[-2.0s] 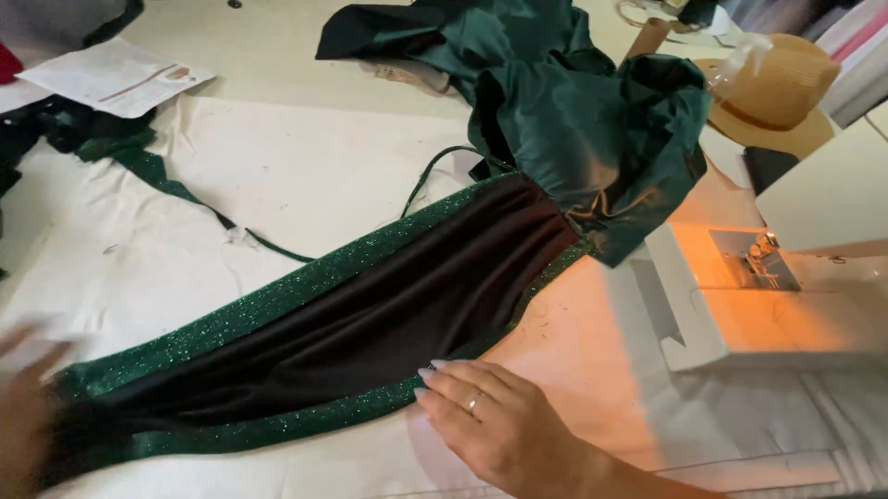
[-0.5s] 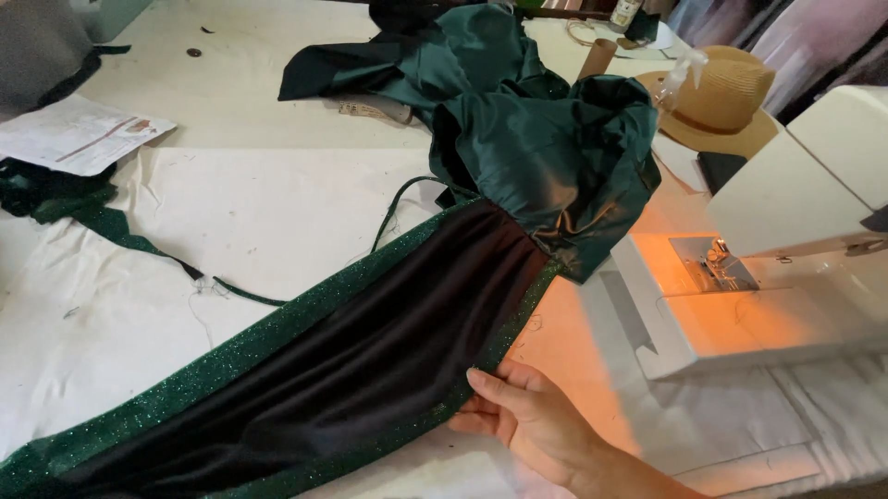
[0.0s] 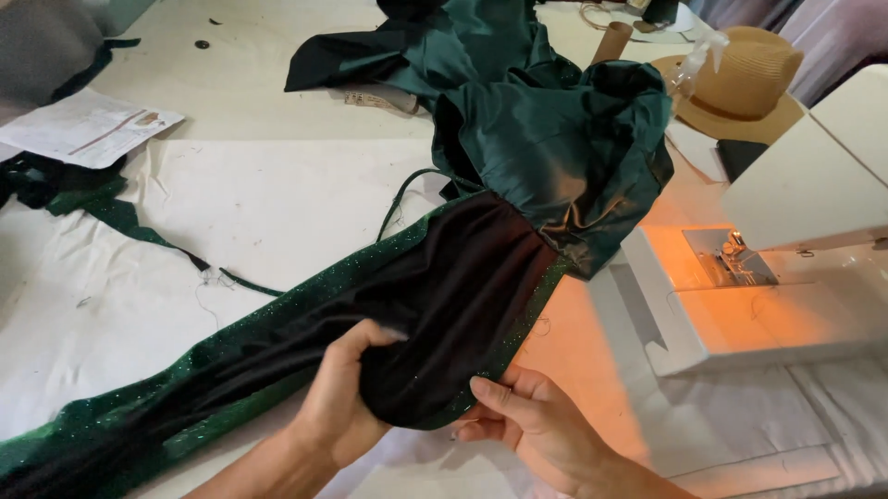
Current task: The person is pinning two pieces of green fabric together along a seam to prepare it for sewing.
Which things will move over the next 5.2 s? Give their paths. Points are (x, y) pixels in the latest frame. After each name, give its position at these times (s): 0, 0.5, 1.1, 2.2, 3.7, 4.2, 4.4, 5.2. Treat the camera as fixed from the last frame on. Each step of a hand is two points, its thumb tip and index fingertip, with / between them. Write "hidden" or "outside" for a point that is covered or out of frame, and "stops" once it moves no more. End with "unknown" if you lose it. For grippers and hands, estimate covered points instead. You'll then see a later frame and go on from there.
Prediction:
green dress with black lining and glitter trim: (455, 274) (467, 256) (471, 253) (461, 251) (447, 254) (444, 254) (445, 254) (440, 259)
left hand: (399, 333)/(404, 344) (474, 344)/(464, 351) (505, 352)/(491, 372) (491, 349)/(493, 361) (480, 347)/(492, 354) (482, 348)/(486, 346) (482, 349)/(492, 345) (479, 356)/(489, 359)
right hand: (476, 382)/(458, 383) (467, 386)/(455, 398) (468, 395)/(463, 408) (570, 303)/(547, 296) (513, 295)/(501, 306) (516, 293)/(500, 306) (516, 295)/(497, 307) (506, 318)/(498, 319)

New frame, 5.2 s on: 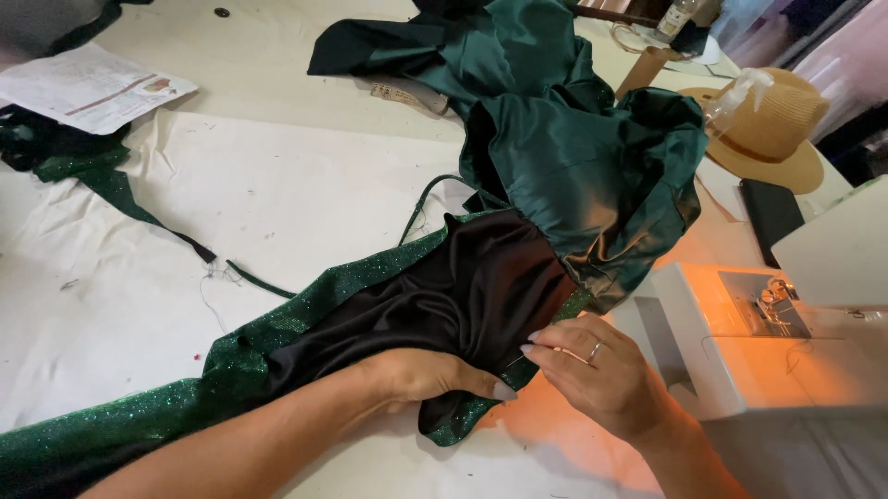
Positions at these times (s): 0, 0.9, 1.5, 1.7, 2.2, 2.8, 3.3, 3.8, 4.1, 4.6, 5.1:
thin silver sewing needle: (518, 359) (512, 366) (506, 386) (504, 393) (498, 413) hidden hidden (515, 369) (514, 368) (513, 369) (512, 375)
left hand: (510, 391)/(512, 391) (511, 392)/(505, 393) (500, 393)/(511, 388) (505, 399)/(515, 396) (490, 402)/(471, 404) (493, 409)/(481, 410) (495, 410)/(474, 401) (491, 412)/(487, 398) (486, 409)/(498, 404) (488, 408)/(498, 398) (490, 409)/(488, 399)
right hand: (540, 351)/(532, 352) (531, 360)/(521, 361) (503, 390)/(510, 388) (516, 413)/(506, 418) (507, 437)/(502, 428) outside/(445, 491) (533, 436)/(524, 420) (530, 353)/(522, 357) (528, 355)/(519, 358) (526, 356)/(516, 356) (524, 365)/(517, 362)

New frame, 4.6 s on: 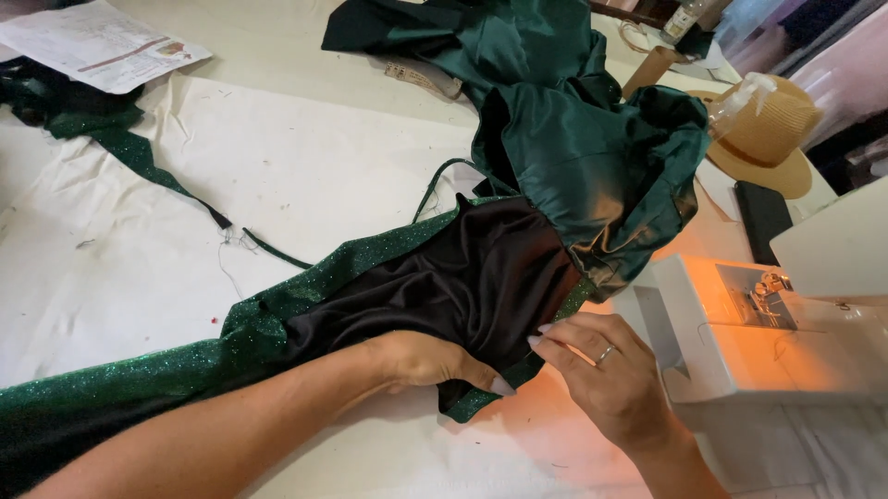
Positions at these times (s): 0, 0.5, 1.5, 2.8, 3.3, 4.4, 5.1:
thin silver sewing needle: (531, 351) (529, 357) (520, 365) hidden hidden hidden (533, 457)
left hand: (505, 387)/(508, 380) (508, 388)/(499, 381) (514, 395)/(507, 364) (508, 394)/(503, 364) (504, 402)/(502, 389) (504, 413)/(487, 406) (500, 406)/(492, 429)
right hand: (544, 339)/(535, 339) (540, 348)/(535, 345) (535, 357)/(530, 352) (509, 403)/(513, 399) (527, 387)/(525, 386) (460, 496)/outside (551, 453)/(570, 445)

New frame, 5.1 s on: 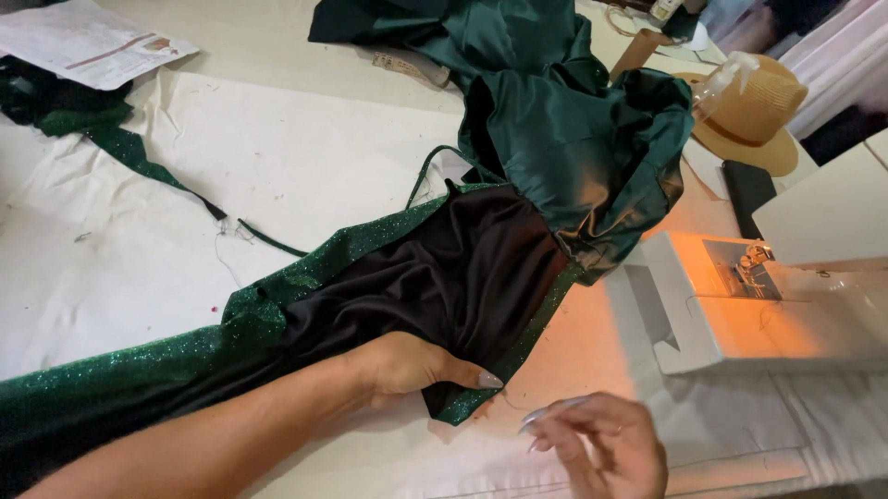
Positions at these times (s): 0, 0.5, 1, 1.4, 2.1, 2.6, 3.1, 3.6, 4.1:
thin silver sewing needle: (526, 427) (516, 378) (522, 373) (527, 377) stops
left hand: (493, 381)/(486, 404) (486, 382)/(468, 392) (477, 411)/(481, 381) (481, 403)/(468, 362) (451, 409)/(430, 410) (503, 411)/(502, 374) (482, 399)/(466, 390) (408, 335)/(399, 326) (513, 375)/(508, 365)
right hand: (543, 423)/(561, 414) (531, 387)/(515, 380) (514, 383)/(523, 379) (508, 390)/(531, 377) (508, 387)/(531, 377) (516, 390)/(534, 380) stops

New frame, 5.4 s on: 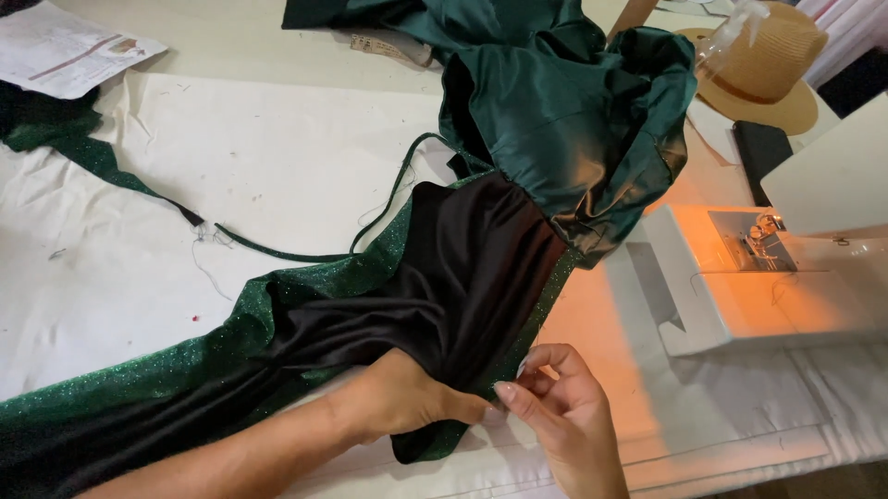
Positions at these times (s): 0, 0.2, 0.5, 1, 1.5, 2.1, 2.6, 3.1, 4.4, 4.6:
green dress with black lining and glitter trim: (475, 249) (475, 249) (475, 251) (470, 251) (467, 254) stops
thin silver sewing needle: (522, 367) (522, 368) (539, 372) (557, 312) (551, 300) (517, 340) (512, 416) (512, 424) (511, 433) (509, 433)
left hand: (488, 414)/(488, 376) (485, 404)/(485, 364) (484, 405)/(476, 370) (476, 404)/(472, 387) (471, 405)/(472, 386) (470, 414)/(478, 349) (476, 414)/(472, 330) (474, 375)/(476, 338) (431, 400)/(432, 364) (429, 399)/(409, 382)
right hand: (505, 389)/(524, 371) (504, 389)/(523, 373) (564, 368)/(546, 354) (577, 319)/(581, 296) (577, 310)/(567, 301) (536, 349)/(527, 347) (521, 414)/(517, 410) (523, 419)/(518, 420) (519, 423)/(516, 428) (517, 424)/(513, 428)

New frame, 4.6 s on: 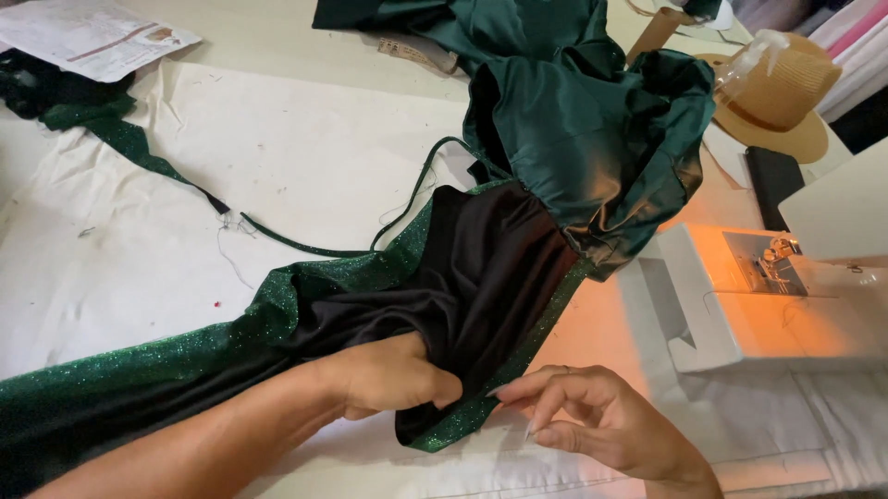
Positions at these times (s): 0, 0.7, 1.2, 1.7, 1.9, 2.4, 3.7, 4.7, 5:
thin silver sewing needle: (527, 437) (527, 438) (604, 367) (540, 346) (534, 347) (527, 351) (521, 366) stops
left hand: (449, 399)/(430, 381) (484, 407)/(477, 352) (500, 412)/(479, 410) (494, 404)/(487, 397) (492, 400)/(481, 391) (489, 402)/(484, 389) (483, 404)/(482, 394) (486, 413)/(473, 413) (476, 409)/(466, 402)
right hand: (536, 428)/(531, 432) (535, 431)/(534, 436) (614, 359)/(609, 355) (569, 328)/(550, 329) (555, 332)/(540, 335) (550, 333)/(534, 338) (539, 360)/(533, 350) stops

